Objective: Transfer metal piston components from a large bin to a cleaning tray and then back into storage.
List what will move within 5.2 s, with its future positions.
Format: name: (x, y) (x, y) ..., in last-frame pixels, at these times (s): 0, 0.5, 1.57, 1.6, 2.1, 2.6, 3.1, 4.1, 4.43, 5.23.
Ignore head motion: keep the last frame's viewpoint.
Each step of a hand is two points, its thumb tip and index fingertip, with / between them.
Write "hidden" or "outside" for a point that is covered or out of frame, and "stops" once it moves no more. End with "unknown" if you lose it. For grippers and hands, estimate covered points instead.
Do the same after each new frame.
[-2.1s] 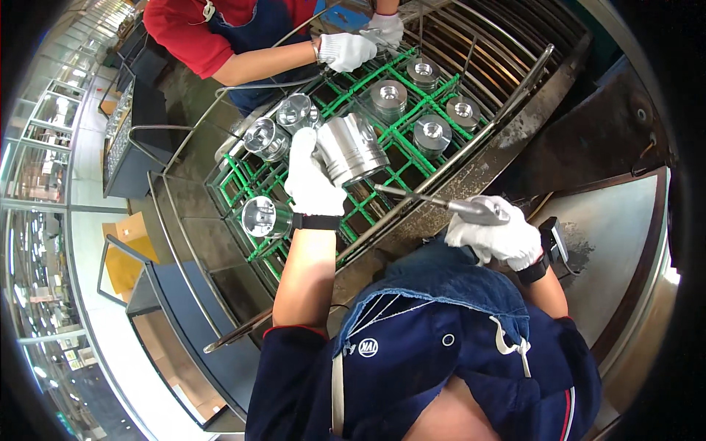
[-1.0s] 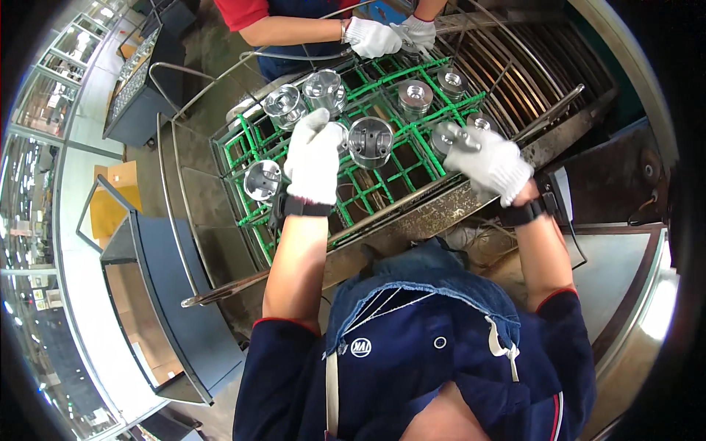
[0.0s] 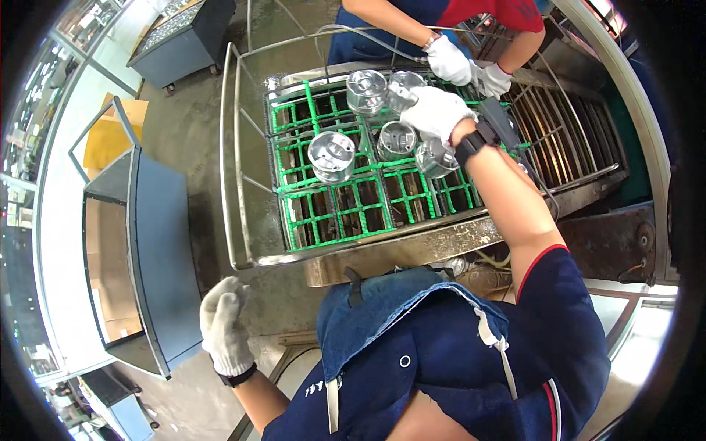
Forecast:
metal air blow gun: (404, 94) (384, 111) (490, 189) (497, 181) (558, 184) (543, 187) hidden hidden hidden hidden
silver metal piston: (435, 159) (435, 159) (435, 159) (435, 159) (435, 159) (435, 159) (428, 168) (412, 132) (373, 84) (125, 218)
silver metal piston: (332, 155) (332, 155) (332, 155) (332, 155) (327, 168) (355, 146) (363, 146) (179, 303) (187, 325) (159, 348)
silver metal piston: (367, 92) (367, 92) (367, 92) (367, 92) (367, 92) (367, 92) (350, 100) (128, 315) (154, 340) (144, 367)
silver metal piston: (397, 140) (397, 140) (397, 140) (397, 140) (397, 140) (397, 140) (397, 140) (402, 95) (334, 19) (112, 189)
left hand: (227, 296)/(226, 282) (197, 280)/(193, 266) (274, 151)/(284, 120) (285, 148)/(296, 116) (329, 160)/(343, 145) (362, 124)/(360, 116) (363, 132)/(357, 130) (156, 319)/(147, 304) (173, 331)/(169, 326) (156, 355)/(153, 350)
right hand: (402, 118)/(411, 109) (391, 126)/(396, 121) (487, 196)/(485, 189) (488, 199)/(484, 192) (535, 179)/(543, 169) (549, 191)/(567, 182) (419, 158)/(417, 159) (414, 110)/(403, 104) (327, 97)/(317, 69) (121, 202)/(116, 198)

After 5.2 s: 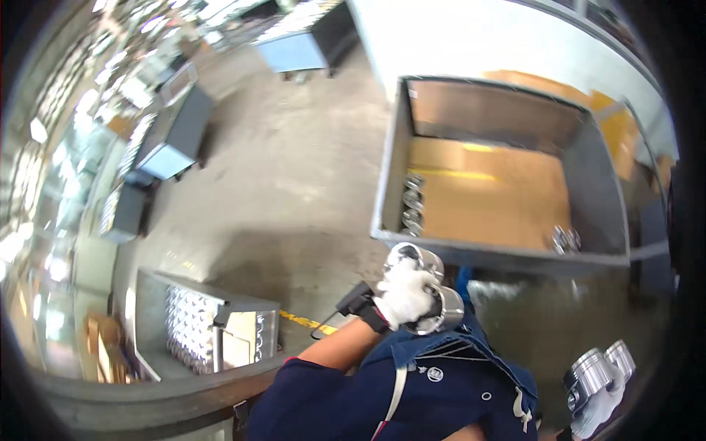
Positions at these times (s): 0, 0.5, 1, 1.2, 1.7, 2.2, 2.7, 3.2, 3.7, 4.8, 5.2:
silver metal piston: (588, 375) (539, 210) (474, 236) (468, 246) (466, 248) (464, 250) (467, 244) (424, 149) (403, 139) stops
silver metal piston: (438, 310) (444, 228) (434, 219) (435, 212) (419, 181) (406, 179) (406, 172) stops
silver metal piston: (414, 265) (414, 191) (411, 183) (420, 179) (414, 156) (403, 160) stops
silver metal piston: (618, 359) (557, 184) (489, 212) (483, 226) (480, 231) (480, 233) (480, 225) (435, 147) (422, 139) stops
left hand: (427, 290)/(435, 283) (435, 221)/(433, 213) (430, 208)/(428, 206) (429, 201)/(424, 199) (419, 173)/(419, 169) (407, 174)/(407, 169) (369, 172)/(345, 154) (373, 171)/(353, 164) (371, 175)/(347, 171) (393, 190)/(376, 161) (467, 243)/(459, 224)
right hand: (601, 377)/(608, 365) (551, 198)/(549, 194) (478, 216)/(481, 213) (466, 233)/(466, 233) (471, 242)/(472, 242) (469, 243)/(472, 243) (471, 238)/(472, 238) (431, 150)/(433, 151) (405, 147)/(413, 134) (512, 269)/(518, 268) (526, 319)/(530, 314)

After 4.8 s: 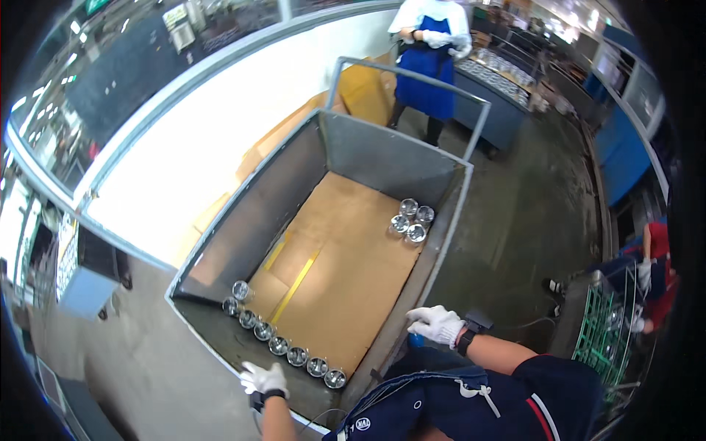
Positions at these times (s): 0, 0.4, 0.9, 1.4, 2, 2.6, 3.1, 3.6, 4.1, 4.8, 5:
white printed paper slip: hidden (634, 153) (634, 153) (634, 153) (635, 157) (614, 215) (559, 287) (492, 427) (543, 338) (547, 257) (511, 252)
left hand: (276, 370)/(242, 365) (363, 348)/(341, 342) (436, 339)/(417, 326) (423, 328)/(405, 320) (464, 318)/(444, 312) (528, 222)/(518, 213) (479, 324)/(453, 310) (408, 440)/(391, 431) (435, 355)/(427, 346) (468, 294)/(465, 287) (456, 287)/(451, 281)
right hand: (410, 329)/(411, 316) (457, 333)/(454, 320) (575, 228)/(552, 230) (583, 168)/(557, 184) (560, 178)/(549, 171) (558, 239)/(545, 237) (504, 240)/(488, 248) (449, 355)/(422, 348) (484, 318)/(465, 315) (501, 287)/(475, 271) (514, 263)/(492, 256)

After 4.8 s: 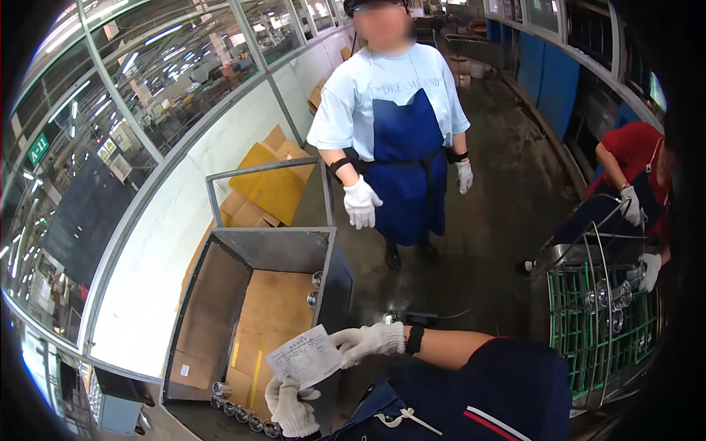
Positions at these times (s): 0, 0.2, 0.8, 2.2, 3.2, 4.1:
white printed paper slip: (304, 357) (298, 347) (274, 287) (310, 290) (275, 307) (270, 318)
left hand: (291, 380)/(291, 374) (283, 375)/(284, 369) (266, 317)/(270, 315) (307, 274)/(307, 278) (295, 288)/(287, 298) (290, 306)/(283, 312)
right hand: (345, 364)/(329, 348) (363, 333)/(353, 325) (365, 233)/(371, 230) (417, 225)/(413, 228) (445, 256)/(448, 251) (442, 259)/(445, 253)

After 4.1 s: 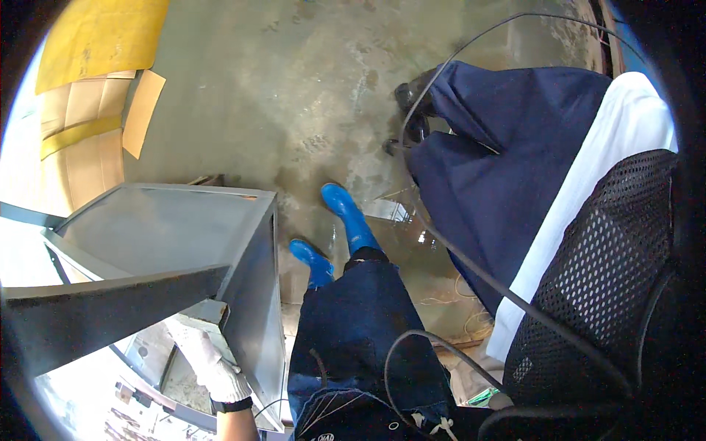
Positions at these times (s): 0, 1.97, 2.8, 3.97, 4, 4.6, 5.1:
white printed paper slip: (185, 334) (206, 266) (195, 270) (195, 294) stops
left hand: (205, 348)/(199, 341) (344, 202)/(332, 205) (201, 278)/(203, 273) (196, 287)/(202, 285) (194, 290)/(201, 288) (191, 289)/(195, 285) (195, 290)/(202, 295)
right hand: (457, 195)/(462, 175) (523, 399)/(547, 376) (443, 346)/(453, 320) (397, 302)/(401, 286) stops

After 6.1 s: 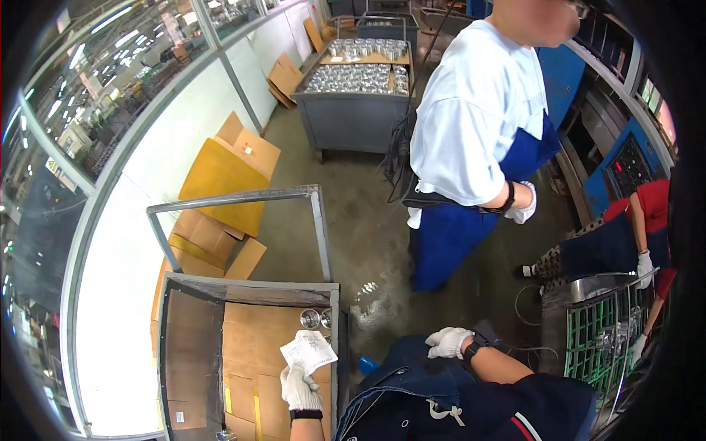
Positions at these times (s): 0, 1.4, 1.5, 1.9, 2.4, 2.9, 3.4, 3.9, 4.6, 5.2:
white printed paper slip: (309, 352) outside outside outside outside hidden hidden hidden hidden hidden
left hand: (294, 365)/(296, 364) outside outside outside outside unknown
right hand: (430, 357)/(430, 343) outside outside outside outside unknown

